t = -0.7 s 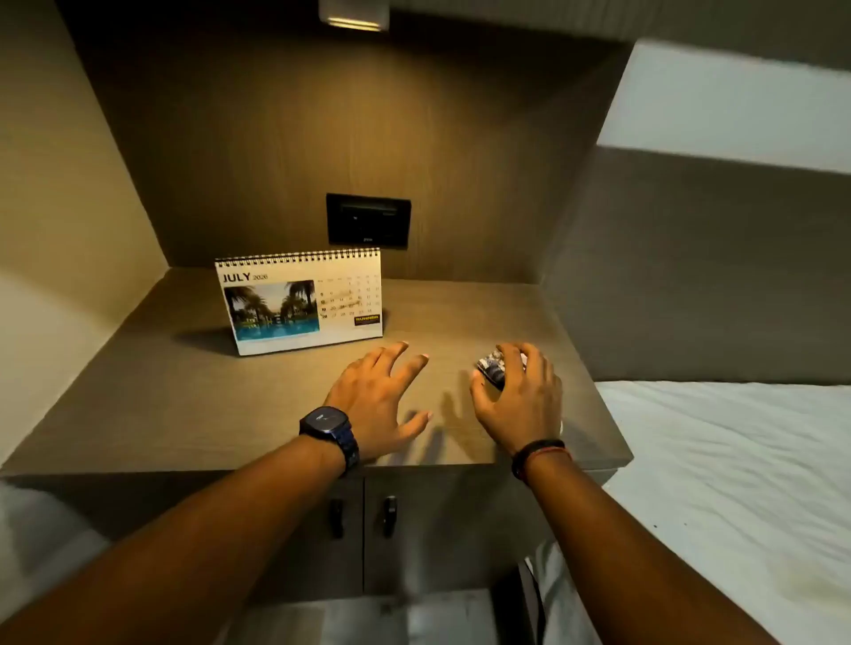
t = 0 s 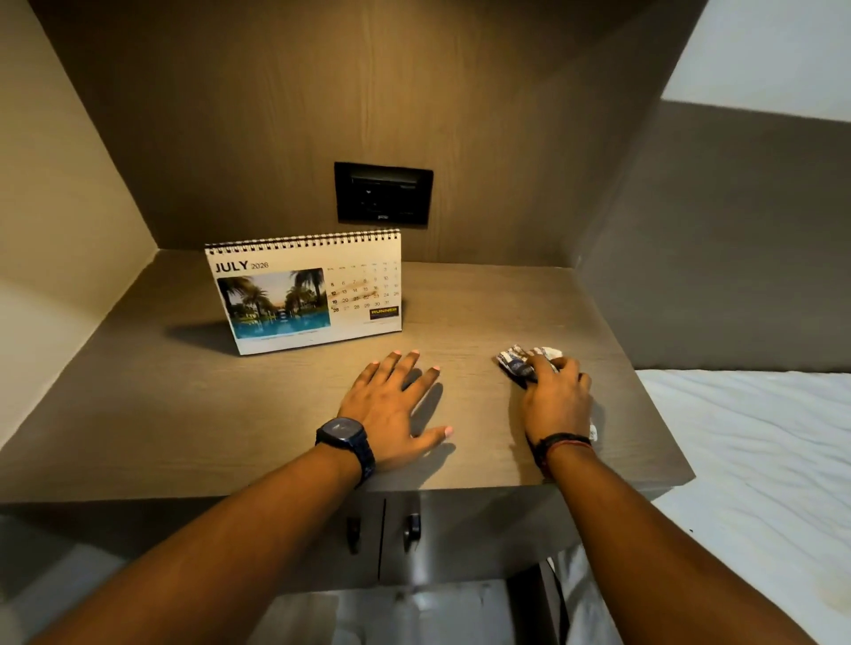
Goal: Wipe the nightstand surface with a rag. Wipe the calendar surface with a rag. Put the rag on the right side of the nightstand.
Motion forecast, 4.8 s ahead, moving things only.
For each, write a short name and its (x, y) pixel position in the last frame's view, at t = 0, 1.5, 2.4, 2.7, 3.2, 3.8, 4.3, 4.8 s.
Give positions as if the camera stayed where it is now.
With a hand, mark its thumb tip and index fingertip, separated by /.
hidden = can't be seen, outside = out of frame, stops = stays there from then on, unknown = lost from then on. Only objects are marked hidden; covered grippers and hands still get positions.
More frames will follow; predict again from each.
checkered rag: (532, 370) (355, 271) (311, 297) (352, 281) (320, 286) (308, 306) (554, 347) (568, 376)
left hand: (450, 424)/(436, 363) (346, 229)/(352, 221) (348, 238)/(356, 210) (349, 237)/(355, 216) (348, 238)/(355, 218) (350, 240)/(353, 209) (489, 362)/(485, 305) (525, 420)/(511, 363)
right hand: (539, 381)/(535, 354) (347, 298)/(372, 271) (311, 323)/(332, 288) (345, 306)/(374, 284) (322, 314)/(343, 280) (327, 335)/(328, 300) (562, 366)/(562, 332) (535, 387)/(556, 356)

